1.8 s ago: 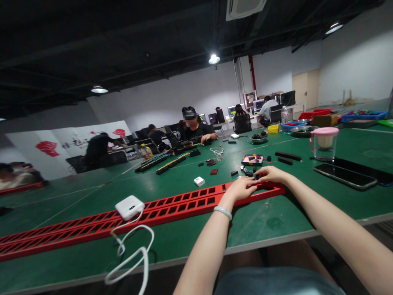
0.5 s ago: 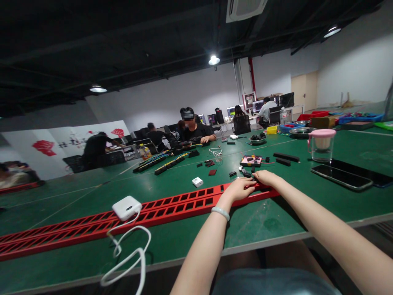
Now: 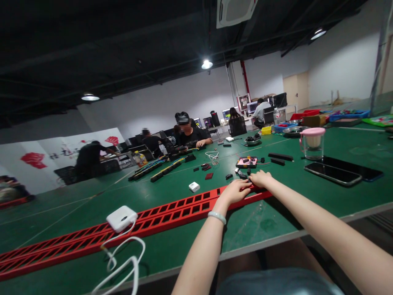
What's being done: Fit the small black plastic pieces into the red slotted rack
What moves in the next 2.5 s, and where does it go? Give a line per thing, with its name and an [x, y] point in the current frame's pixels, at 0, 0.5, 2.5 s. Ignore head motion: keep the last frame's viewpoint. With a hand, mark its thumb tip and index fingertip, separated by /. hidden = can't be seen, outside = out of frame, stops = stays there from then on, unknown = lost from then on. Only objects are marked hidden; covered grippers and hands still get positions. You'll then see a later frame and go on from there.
left hand: [252, 190]/[255, 185] [252, 189]/[258, 186] [239, 179]/[238, 176]
right hand: [249, 180]/[252, 179] [247, 178]/[246, 170] [241, 177]/[241, 178]

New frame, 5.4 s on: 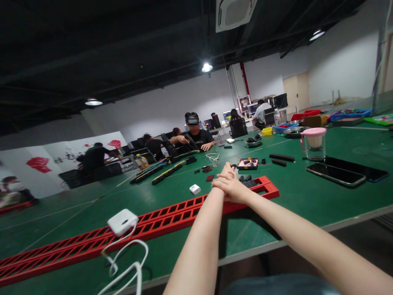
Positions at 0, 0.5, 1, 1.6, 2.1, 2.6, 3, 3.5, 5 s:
right hand: [220, 199]/[212, 187] [226, 195]/[217, 185] [229, 187]/[224, 177] [235, 180]/[228, 173] [240, 178]/[231, 173] [240, 174]/[237, 173] [240, 176]/[235, 172] [238, 178]/[230, 170] [236, 179]/[229, 172]

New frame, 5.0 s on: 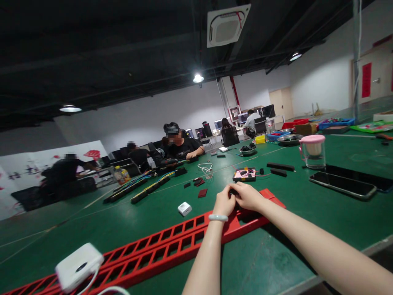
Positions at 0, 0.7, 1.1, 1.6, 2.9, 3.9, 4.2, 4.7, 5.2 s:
small black plastic piece: [233, 192] [233, 191] [233, 191] [234, 191] [237, 187] [252, 205] [256, 208] stops
right hand: [236, 196]/[228, 187] [237, 195]/[229, 189] [236, 195]/[229, 187] [236, 195]/[229, 185] [237, 193]/[232, 181] [254, 216]/[249, 202] [258, 218]/[253, 206] stops

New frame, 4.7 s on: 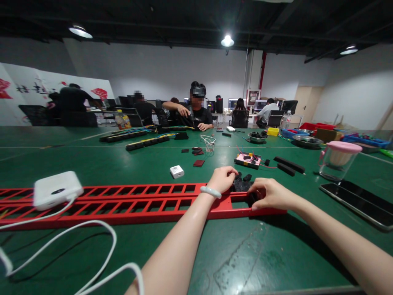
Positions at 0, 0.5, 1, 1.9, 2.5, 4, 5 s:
small black plastic piece: hidden hidden hidden [246, 188] [245, 191] [242, 195] [244, 200]
left hand: [234, 174]/[239, 175] [234, 174]/[239, 175] [235, 176]/[240, 176] [242, 182]/[246, 181] [239, 178]/[243, 177] [234, 176]/[236, 175] [234, 179]/[237, 180]
right hand: [253, 210]/[249, 195] [253, 211]/[248, 195] [252, 212]/[249, 202] [248, 198]/[242, 179] [247, 202]/[243, 186] [242, 203]/[248, 205] [249, 178]/[245, 177]

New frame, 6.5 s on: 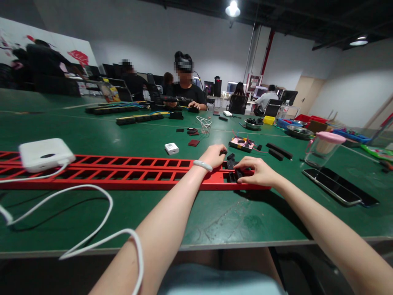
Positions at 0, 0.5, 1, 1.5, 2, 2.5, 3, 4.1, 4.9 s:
small black plastic piece: [223, 152] [224, 152] [224, 153] [225, 153] [225, 152] [224, 153] [243, 162] [247, 176] [248, 175]
left hand: [224, 155]/[227, 153] [225, 154]/[228, 152] [225, 155]/[228, 152] [225, 155]/[228, 153] [226, 155]/[228, 153] [225, 155]/[229, 152] [242, 161]/[243, 159] [244, 177]/[241, 161] [234, 159]/[236, 154]
right hand: [240, 183]/[234, 170] [239, 183]/[233, 172] [239, 183]/[233, 171] [239, 183]/[234, 171] [239, 185]/[235, 180] [239, 188]/[233, 178] [242, 171]/[240, 158] [254, 183]/[247, 172] [251, 178]/[250, 177]

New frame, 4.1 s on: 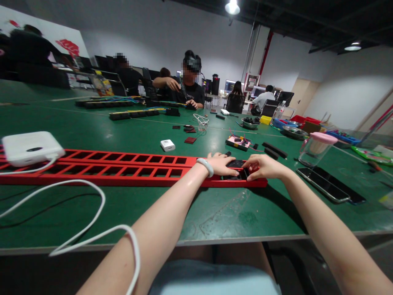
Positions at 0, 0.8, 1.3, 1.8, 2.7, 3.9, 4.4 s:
left hand: [240, 175]/[237, 160] [230, 158]/[232, 153] [232, 157]/[231, 158] [229, 155]/[225, 156] [230, 158]/[223, 158] [243, 151]/[237, 156] [250, 165]/[250, 158]
right hand: [249, 180]/[243, 170] [247, 176]/[245, 175] [250, 155]/[251, 157] [247, 158]/[249, 160] [245, 161]/[247, 163] [245, 156]/[240, 152] [251, 157]/[245, 153]

